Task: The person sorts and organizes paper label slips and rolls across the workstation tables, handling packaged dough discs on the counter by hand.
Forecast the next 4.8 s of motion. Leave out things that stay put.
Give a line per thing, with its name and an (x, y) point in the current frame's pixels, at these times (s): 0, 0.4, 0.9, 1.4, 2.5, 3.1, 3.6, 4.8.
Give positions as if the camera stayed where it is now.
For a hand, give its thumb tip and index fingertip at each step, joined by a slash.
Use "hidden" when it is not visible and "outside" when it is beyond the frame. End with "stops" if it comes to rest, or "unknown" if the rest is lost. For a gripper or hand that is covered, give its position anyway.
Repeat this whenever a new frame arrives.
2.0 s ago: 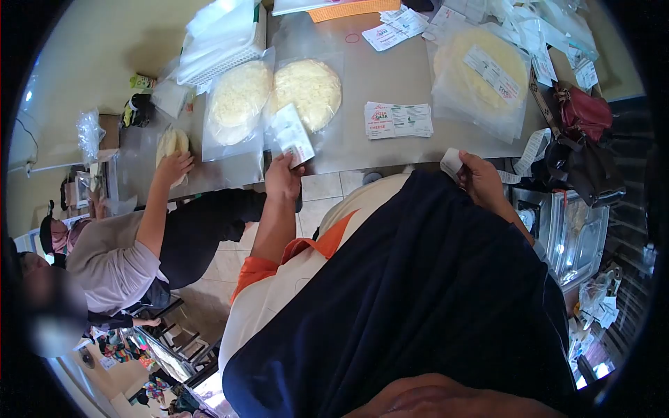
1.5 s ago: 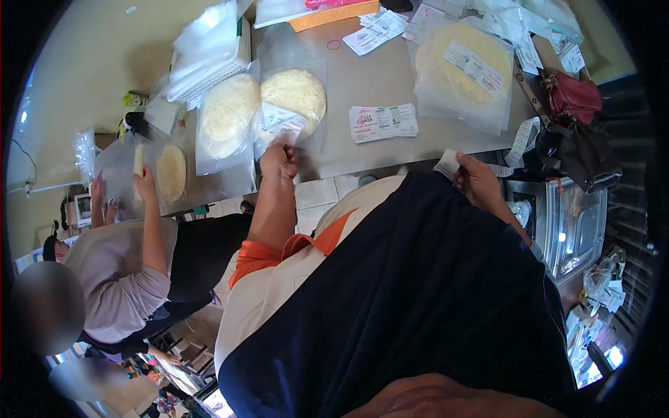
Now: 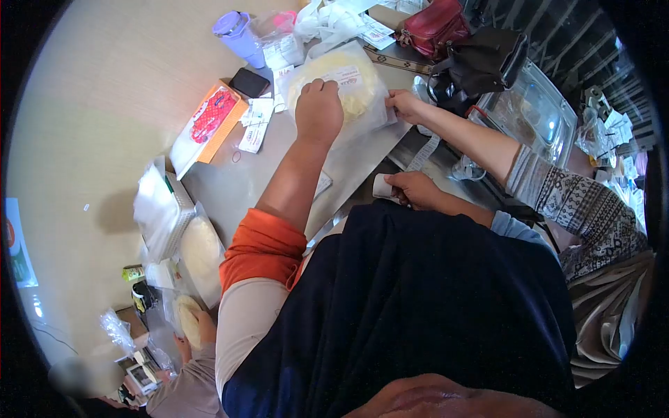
white sticker strip roll: (384, 187) (376, 181) (346, 191) (351, 185) (358, 179) (356, 183) (356, 185) (331, 202)
printed paper label slip: (296, 191) (296, 191) (296, 191) (296, 191) (296, 191) (291, 182) (280, 179) (210, 279)
left hand: (333, 95)/(334, 90) (349, 176)/(342, 168) (339, 205)/(334, 194) (301, 192)/(299, 190) (299, 198)/(285, 191) (287, 201)/(279, 199) (270, 196)/(269, 193) (220, 288)/(222, 286)
right hand: (386, 174)/(392, 193) (382, 167)/(383, 186) (353, 174)/(359, 192) (355, 169)/(357, 182) (361, 167)/(364, 180) (360, 171)/(364, 184) (358, 171)/(362, 183) (329, 186)/(333, 195)

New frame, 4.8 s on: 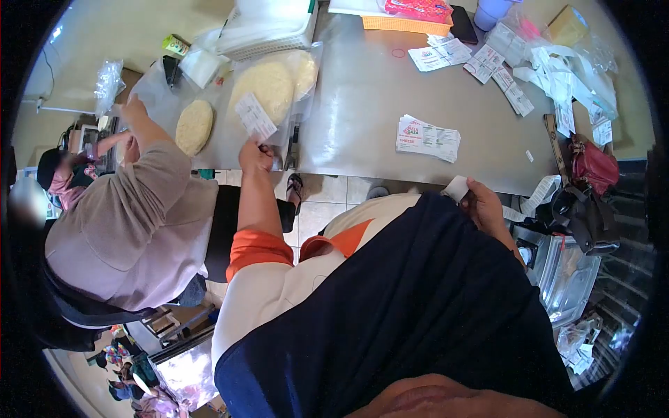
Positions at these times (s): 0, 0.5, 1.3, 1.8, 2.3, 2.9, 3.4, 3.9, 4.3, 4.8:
white sticker strip roll: (456, 189) (471, 196) (490, 207) (498, 213) (496, 205) (487, 201) stops
bagged dough disc: (262, 96) (262, 96) (463, 108) (509, 136) stops
printed paper label slip: (255, 117) (260, 101) (458, 64) (515, 129) stops
left hand: (254, 134)/(258, 134) (245, 127)/(238, 133) (471, 44)/(469, 38) (492, 205)/(497, 194) (485, 212)/(496, 207) (425, 140)/(421, 138) (428, 145)/(421, 142) (428, 148)/(421, 128) (417, 144)/(415, 123) (415, 121)/(415, 117)
right hand: (470, 178)/(463, 186) (485, 188)/(476, 197) (506, 205)/(492, 211) (515, 212)/(500, 214) (507, 200)/(492, 209) (505, 199)/(492, 199) (505, 199)/(491, 200) (505, 199)/(492, 202) (504, 198)/(492, 202) (501, 193)/(489, 201)

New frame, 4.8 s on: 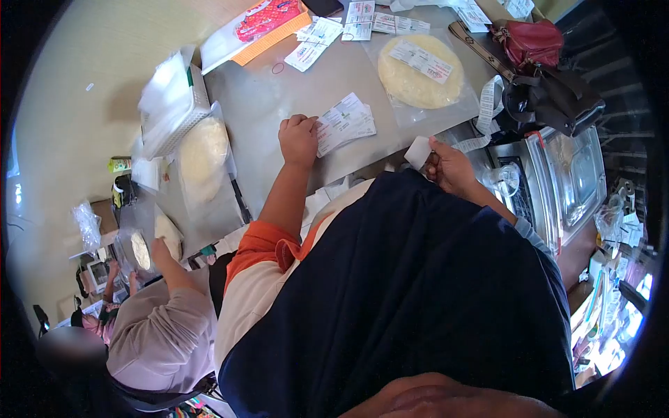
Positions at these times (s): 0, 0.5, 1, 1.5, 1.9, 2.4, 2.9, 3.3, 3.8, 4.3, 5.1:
white sticker strip roll: (418, 153) (412, 150) (402, 151) (412, 149) (401, 147) (400, 145) (408, 152) (408, 150) (413, 153) stops
printed paper label slip: (340, 118) (248, 192) (217, 175) (217, 152) stops
left hand: (314, 123)/(313, 119) (241, 201)/(245, 201) (219, 181)/(220, 176) (212, 173)/(210, 166) (275, 164)/(279, 168) (381, 164)/(379, 146) (392, 166)/(395, 155) (368, 144)/(366, 139) (341, 130)/(339, 134) (350, 132)/(335, 133) (327, 130)/(318, 124)
right hand: (432, 137)/(425, 152) (425, 133)/(424, 148) (414, 132)/(413, 147) (424, 134)/(418, 146) (417, 131)/(406, 145) (422, 122)/(396, 132) (407, 152)/(411, 164) (414, 137)/(411, 159) (419, 143)/(418, 164) stops

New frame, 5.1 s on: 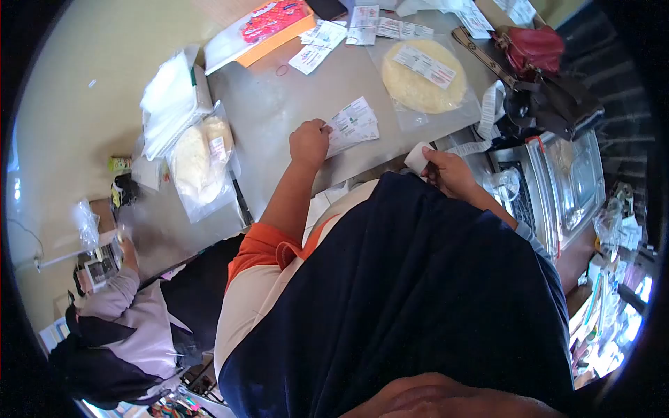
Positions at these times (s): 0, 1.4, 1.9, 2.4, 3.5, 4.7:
white sticker strip roll: (418, 158) (406, 157) (408, 157) (400, 156) (428, 158) (430, 149)
bagged dough disc: (218, 140) (218, 140) (218, 140) (218, 140) (312, 88) hidden
bagged dough disc: (192, 162) (192, 162) (192, 162) (190, 158) (312, 70) (418, 65)
printed paper label slip: (348, 120) (188, 181) (187, 169) (180, 160) hidden (422, 66)
left hand: (331, 133)/(322, 127) (189, 188)/(190, 184) (179, 210)/(184, 213) (162, 184)/(163, 182) (211, 7)/(215, 8) (421, 161)/(425, 146)
right hand: (426, 149)/(422, 165) (414, 143)/(410, 157) (416, 143)/(412, 158) (406, 141)/(404, 158) (435, 148)/(431, 166) (438, 137)/(434, 152)

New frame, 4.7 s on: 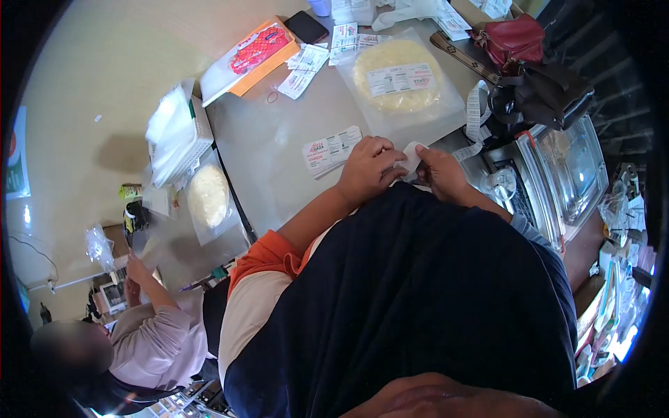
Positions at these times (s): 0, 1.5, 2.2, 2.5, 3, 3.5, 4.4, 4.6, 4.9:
white sticker strip roll: (411, 160) (409, 169) (403, 171) (390, 173) (350, 168) (348, 181) stops
printed paper label slip: (332, 149) (332, 149) (332, 149) (337, 147) (311, 122) (227, 235) (198, 225) (195, 200) (380, 57)
left hand: (401, 172)/(403, 158) (331, 155)/(327, 154) (323, 162)/(312, 140) (317, 153)/(312, 141) (286, 147)/(287, 145) (224, 244)/(228, 243) (199, 230)/(201, 228) (195, 214)/(198, 212) (184, 233)/(180, 233)
right hand: (419, 146)/(417, 162) (418, 156)/(416, 171) (410, 160)/(411, 177) (396, 162)/(398, 179) (342, 180)/(347, 172) (336, 168)/(350, 167) stops

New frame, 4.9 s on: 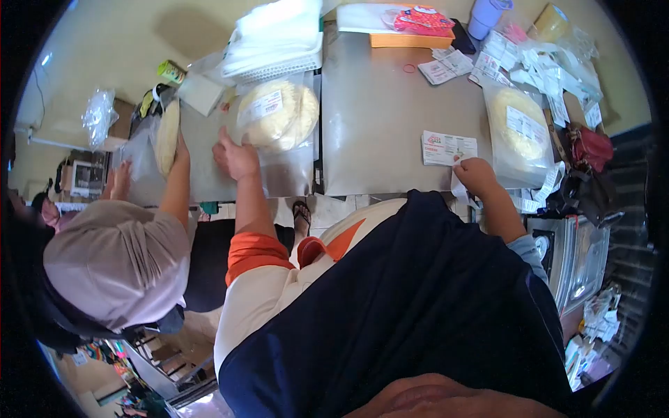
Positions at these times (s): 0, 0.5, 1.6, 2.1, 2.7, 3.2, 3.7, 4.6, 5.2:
white sticker strip roll: (459, 182) (473, 172) (540, 192) (526, 188) (518, 194) (516, 195) (517, 196) (514, 194) (504, 188)
bagged dough disc: (268, 113) (308, 116) (519, 122) stops
printed paper label slip: (450, 149) (450, 149) (450, 149) (450, 149) (450, 149) (450, 149) (450, 149) (457, 125) (303, 182)
left hand: (236, 138)/(230, 136) (303, 50)/(308, 46) (533, 200)/(534, 184) (525, 189)/(532, 180) (453, 155)/(447, 157) (453, 155)/(443, 154) (444, 161)/(435, 141) (439, 124)/(436, 123) (308, 198)/(314, 198)
right hand: (456, 168)/(462, 174) (468, 180)/(472, 186) (552, 186)/(541, 196) (528, 181)/(518, 194) (527, 186)/(518, 194) (526, 186)/(517, 199) (526, 186)/(519, 199) (523, 184)/(516, 199) (513, 175)/(506, 181)

